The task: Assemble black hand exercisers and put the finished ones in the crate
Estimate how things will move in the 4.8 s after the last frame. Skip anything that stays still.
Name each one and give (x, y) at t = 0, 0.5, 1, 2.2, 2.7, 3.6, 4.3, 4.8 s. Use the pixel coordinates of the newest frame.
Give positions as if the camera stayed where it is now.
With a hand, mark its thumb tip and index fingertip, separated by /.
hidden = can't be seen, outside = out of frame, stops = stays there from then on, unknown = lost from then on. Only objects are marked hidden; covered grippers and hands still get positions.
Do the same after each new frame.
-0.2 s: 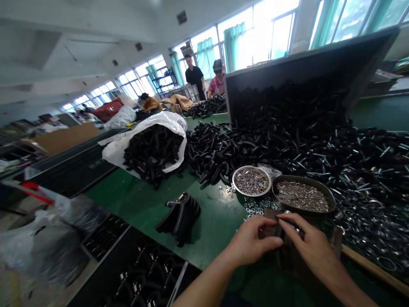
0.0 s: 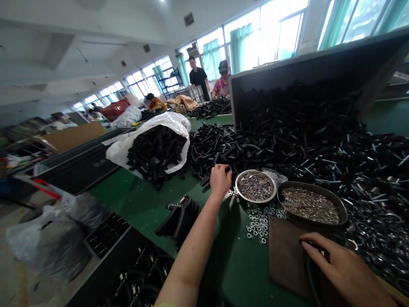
black hand exerciser: (313, 263) (316, 268) (312, 281) (305, 294) (298, 271) stops
black hooked handle: hidden (220, 147) (283, 254) (289, 277) (282, 267) stops
left hand: (230, 175)/(231, 170) (223, 148)/(220, 150) outside/(299, 250) outside/(297, 249) (265, 205)/(264, 198) (258, 175)/(259, 175) (266, 175)/(267, 174) (283, 241)/(278, 238)
right hand: (305, 246)/(299, 241) (309, 247)/(303, 244) (337, 274)/(325, 273) (305, 276)/(309, 285) (296, 223)/(297, 227) (269, 177)/(267, 177) (320, 247)/(305, 238) (302, 233)/(300, 237)

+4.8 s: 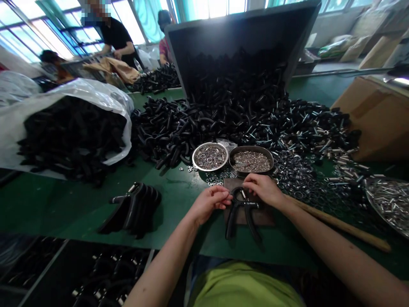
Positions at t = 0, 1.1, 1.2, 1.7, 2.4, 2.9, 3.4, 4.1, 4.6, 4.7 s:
wooden-handled hammer: (323, 217) (325, 218) (327, 216) (307, 217) (338, 230) (329, 217) stops
black hand exerciser: (242, 210) (245, 208) (246, 208) (245, 208) (235, 202) (250, 209) (244, 208) stops
left hand: (229, 193)/(227, 192) (239, 200)/(240, 201) (241, 204)/(242, 204) (241, 209)/(245, 202) (241, 207)/(240, 200) (251, 214)/(248, 196) unknown
right hand: (244, 183)/(244, 187) (284, 201)/(289, 197) (295, 204)/(300, 203) (270, 199)/(263, 188) (293, 211)/(289, 202) (257, 155)/(255, 158) (261, 156)/(258, 155) (259, 183)/(259, 183) (256, 187)/(255, 185) (256, 185)/(255, 184)

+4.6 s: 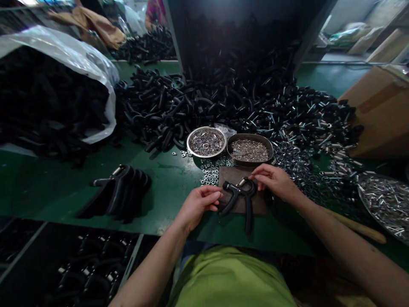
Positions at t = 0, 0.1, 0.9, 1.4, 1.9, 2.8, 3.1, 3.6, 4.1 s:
wooden-handled hammer: (326, 213) (326, 213) (326, 213) (326, 213) (328, 211) (308, 208) (322, 210) (329, 218) (328, 219)
left hand: (223, 193)/(221, 191) (226, 195)/(225, 193) (242, 193)/(242, 192) (241, 190)/(241, 190) (244, 192)/(244, 192) (243, 192)/(244, 192) (244, 192)/(246, 192) (244, 192)/(243, 192) (245, 193)/(247, 194)
right hand: (255, 177)/(253, 175) (255, 175)/(253, 173) (246, 179)/(246, 179) (270, 183)/(268, 177) (292, 199)/(295, 196) (276, 188)/(269, 175) (287, 185)/(280, 174) (294, 191)/(286, 180) (291, 193)/(283, 181)

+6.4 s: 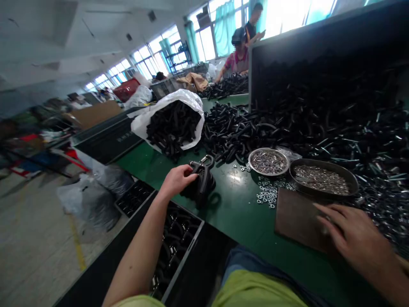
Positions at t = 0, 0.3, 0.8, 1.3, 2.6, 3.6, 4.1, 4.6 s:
black hand exerciser: (202, 173) (195, 179) (193, 182) (199, 205) (211, 206) (109, 281) (110, 276) hidden
stack of black hand exercisers: (201, 188) (201, 188) (199, 190) (202, 187) (213, 191) (116, 289) (115, 284) hidden
left hand: (199, 175)/(196, 177) (189, 173)/(189, 180) (191, 172)/(200, 182) (211, 211)/(213, 194) (218, 215)/(224, 199) (117, 276)/(120, 278) (117, 273)/(121, 276) unknown
right hand: (320, 222)/(311, 209) (223, 180)/(223, 177) (195, 171)/(197, 169) (198, 199)/(209, 171) (202, 212)/(218, 182) (184, 220)/(180, 203) (186, 219)/(181, 203) (197, 228)/(196, 218)

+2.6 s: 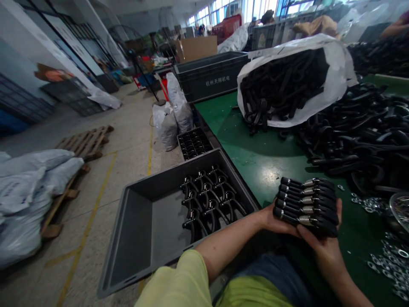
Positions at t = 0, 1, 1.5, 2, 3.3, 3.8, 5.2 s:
black hand exerciser: (305, 221) (168, 191) (172, 190) hidden hidden hidden hidden
stack of black hand exercisers: (307, 201) (169, 197) (172, 197) hidden hidden hidden hidden
black exerciser handle: hidden hidden hidden hidden (404, 228) (391, 278) outside
left hand: (307, 236)/(330, 227) (173, 191)/(174, 194) (176, 192)/(178, 196) unknown
right hand: (297, 223)/(340, 203) (249, 202)/(251, 182) (252, 202)/(252, 183) (266, 224)/(266, 211) unknown

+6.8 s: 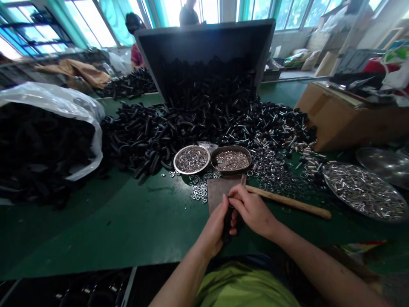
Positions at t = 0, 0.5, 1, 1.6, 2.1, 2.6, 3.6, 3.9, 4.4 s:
black exerciser handle: (228, 220) (228, 211) (211, 212) (214, 218) (214, 221) (216, 217) (209, 210) (208, 211) (207, 197)
small metal spring: (231, 197) (236, 196) (219, 191) (221, 194) (212, 195) (208, 194) (200, 192) (200, 192) hidden
black adjusting knob with bolt: hidden hidden hidden hidden (288, 158) (226, 203) (218, 203) (216, 204) (219, 197)
left hand: (226, 195)/(236, 209) (234, 205)/(234, 216) (215, 199)/(221, 208) (215, 200)/(225, 209) (211, 201)/(216, 210) (211, 198)/(215, 207) (205, 198)/(209, 204) (204, 199)/(208, 203) (220, 201)/(203, 192)
right hand: (230, 199)/(228, 199) (269, 165)/(267, 169) (306, 149)/(308, 146) (292, 154)/(290, 152) (285, 161)/(284, 157) (230, 207)/(222, 205) (218, 203)/(213, 195) (218, 202)/(212, 197) (217, 190)/(214, 196)

